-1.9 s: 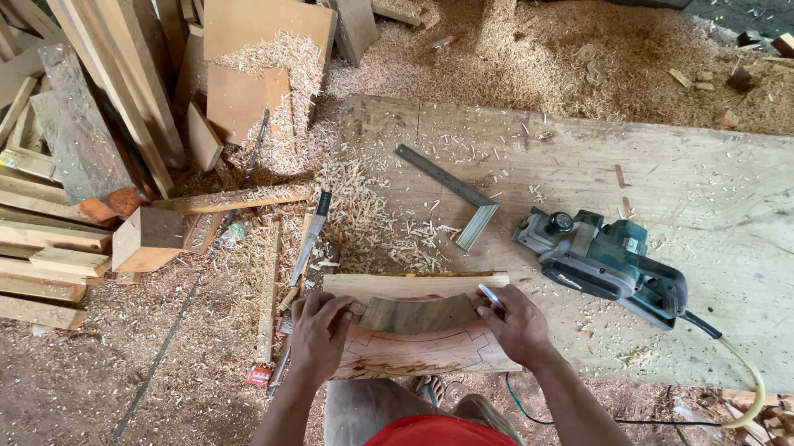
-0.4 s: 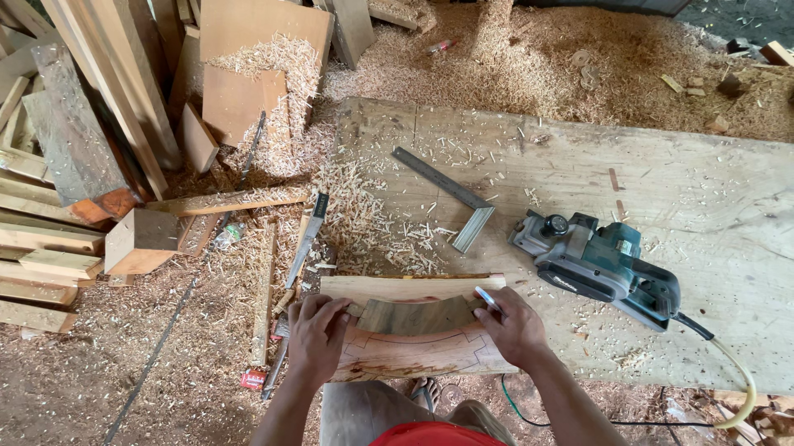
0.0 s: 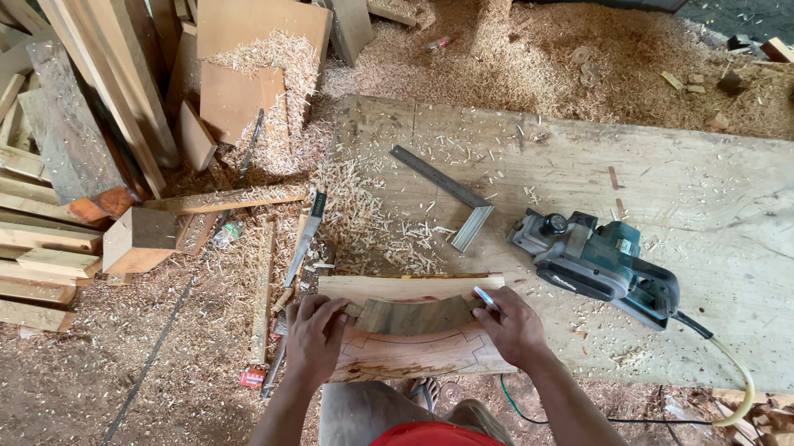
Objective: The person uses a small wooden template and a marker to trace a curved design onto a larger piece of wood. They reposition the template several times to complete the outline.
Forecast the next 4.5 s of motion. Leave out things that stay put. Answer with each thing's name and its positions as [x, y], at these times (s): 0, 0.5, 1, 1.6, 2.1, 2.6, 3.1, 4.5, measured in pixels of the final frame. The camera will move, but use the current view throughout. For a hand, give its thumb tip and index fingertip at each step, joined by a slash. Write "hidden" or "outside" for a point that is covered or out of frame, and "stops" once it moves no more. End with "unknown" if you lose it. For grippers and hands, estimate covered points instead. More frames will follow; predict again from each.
curved dark wooden template: [413, 317] [413, 318] [412, 333] [412, 333] [412, 333] [412, 333] [366, 350] [361, 351]
blue and white marker pen: [485, 297] [485, 300] [515, 264] [475, 207] [479, 227] [414, 310] [392, 337] [390, 337]
metal try square: [452, 187] [452, 187] [452, 187] [445, 201] [422, 181] [278, 353] outside outside
left hand: [343, 316]/[345, 301] [343, 317]/[345, 302] [319, 332]/[312, 311] [262, 357]/[262, 350] [346, 292]/[317, 271] [301, 369]/[272, 349] [318, 393]/[296, 363] [321, 390]/[298, 363]
right hand: [478, 312]/[478, 294] [477, 313]/[477, 295] [494, 270]/[497, 265] [464, 231]/[476, 221] [456, 252]/[462, 256] [396, 318]/[384, 348] [370, 344]/[360, 329] [373, 346]/[363, 332]

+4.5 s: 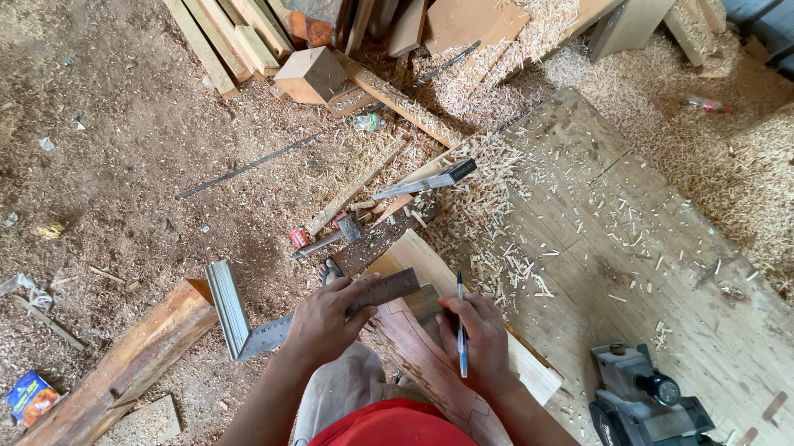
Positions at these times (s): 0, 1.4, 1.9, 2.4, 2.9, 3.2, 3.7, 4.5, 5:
curved dark wooden template: [429, 313] [433, 318] [444, 328] [493, 389] [471, 346] [473, 351] [483, 359] [485, 367] [483, 369]
blue and white marker pen: [462, 327] [464, 329] [475, 345] [669, 413] [628, 292] [638, 300] [577, 433] [559, 445] outside
metal try square: [304, 321] [299, 385] [268, 363] [663, 327] [611, 258] [647, 269] stops
left hand: [375, 309]/[376, 274] [310, 388]/[288, 372] [271, 323]/[247, 318] [503, 301]/[491, 268] [455, 404]/[466, 370] [447, 379]/[465, 362] [424, 321]/[455, 290] [423, 325]/[450, 305] [422, 325]/[448, 304]
right hand: [441, 319]/[443, 302] [444, 318]/[446, 301] [448, 331]/[453, 312] [615, 353]/[617, 350] [601, 272]/[603, 265] [628, 281]/[632, 270] [560, 404]/[578, 394] [530, 429]/[563, 407] [528, 427]/[563, 410]

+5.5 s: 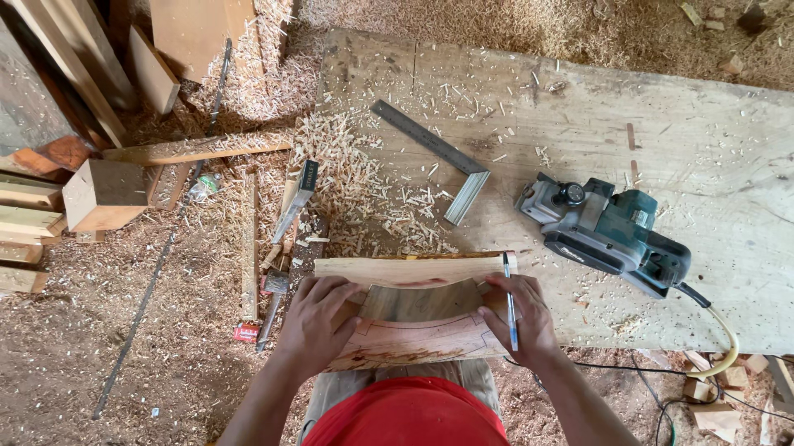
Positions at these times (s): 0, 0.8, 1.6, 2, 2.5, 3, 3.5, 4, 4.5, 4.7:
curved dark wooden template: [421, 304] [423, 302] [423, 304] [422, 306] [422, 306] [422, 305] [441, 303] [443, 301] [448, 300] [450, 299]
blue and white marker pen: [510, 304] [511, 303] [510, 303] [510, 306] [510, 306] [510, 306] [465, 366] [396, 360] [471, 352] [425, 356]
left hand: [355, 320]/[356, 284] [355, 320]/[357, 285] [356, 322]/[358, 289] [356, 324]/[356, 292] [355, 324]/[357, 291] [358, 324]/[359, 288] [422, 292]/[450, 293] [429, 296]/[447, 308] [430, 304]/[443, 309] [428, 305]/[443, 307]
right hand: [484, 310]/[491, 277] [485, 309]/[491, 276] [485, 310]/[491, 278] [485, 312]/[491, 279] [484, 313]/[490, 279] [484, 311]/[490, 278] [446, 359]/[445, 350] [381, 352]/[377, 340] [458, 346]/[459, 340] [420, 356]/[417, 346]

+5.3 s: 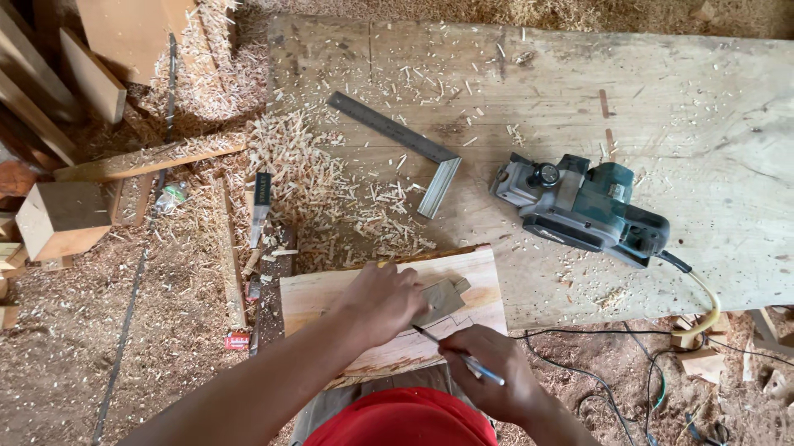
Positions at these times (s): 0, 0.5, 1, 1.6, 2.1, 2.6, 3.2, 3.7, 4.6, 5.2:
curved dark wooden template: [432, 304] [432, 305] [417, 313] [416, 309] [415, 309] [408, 310] [376, 328] [403, 324] [392, 322] [393, 319]
blue and white marker pen: [462, 357] [477, 347] [512, 321] [517, 323] [527, 316] [543, 301] [280, 335] [272, 376] [253, 370] [278, 306]
left hand: [414, 315]/[415, 316] [404, 317]/[409, 318] [411, 342]/[419, 322] [410, 335]/[423, 320] [410, 340]/[428, 316] [408, 339]/[424, 313] [428, 350]/[412, 329] [434, 337]/[425, 332] [433, 340]/[426, 343] [433, 336]/[425, 344]
right hand: [456, 357]/[457, 352] [470, 346]/[468, 343] [498, 317]/[495, 314] [501, 316]/[522, 300] [510, 308]/[507, 309] [522, 290]/[517, 292] [280, 352]/[280, 343] [279, 387]/[279, 371] [263, 385]/[279, 365] [277, 321]/[282, 320]

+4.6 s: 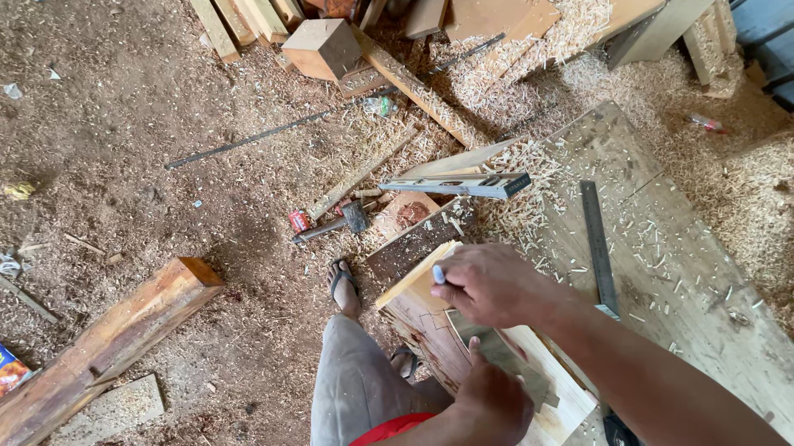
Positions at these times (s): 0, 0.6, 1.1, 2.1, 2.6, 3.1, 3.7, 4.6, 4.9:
curved dark wooden template: [499, 354] [498, 353] [493, 354] [496, 355] [487, 337] [497, 338] [497, 339] [504, 342] [504, 343]
blue and white marker pen: [439, 275] [489, 259] [496, 265] [516, 269] [630, 355] [615, 381] [622, 387] outside outside
left hand: [519, 403]/[504, 397] [518, 400]/[500, 396] [516, 404]/[500, 400] [520, 391]/[501, 392] [507, 400]/[512, 361] [521, 405]/[523, 363] [523, 404]/[522, 363] [527, 406]/[527, 364] [524, 406]/[532, 365]
right hand: [436, 292]/[453, 292] [479, 266]/[475, 268] [486, 270]/[482, 272] [503, 275]/[502, 272] [615, 351]/[604, 349] [606, 380]/[595, 379] [615, 384]/[605, 388] [624, 445]/[622, 435] outside/[617, 439]

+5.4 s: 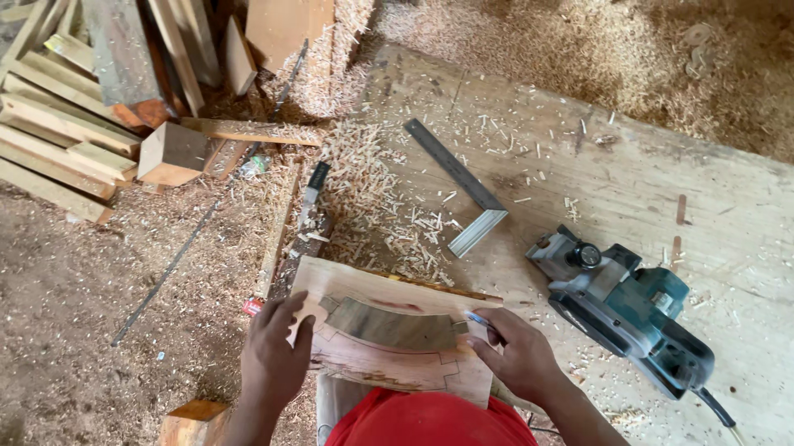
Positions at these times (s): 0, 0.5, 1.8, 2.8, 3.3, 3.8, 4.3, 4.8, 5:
curved dark wooden template: [391, 328] [389, 325] [385, 336] [386, 338] [392, 296] stops
blue and white marker pen: [479, 321] [467, 318] [472, 343] [472, 347] [480, 300] stops
left hand: [310, 318]/[306, 294] [320, 314]/[315, 293] [318, 322]/[311, 310] [319, 323]/[312, 311] [323, 281]/[318, 274] stops
right hand: [470, 343]/[477, 313] [461, 340]/[469, 313] [459, 350]/[464, 332] [458, 350]/[464, 331] [464, 311]/[470, 296] stops

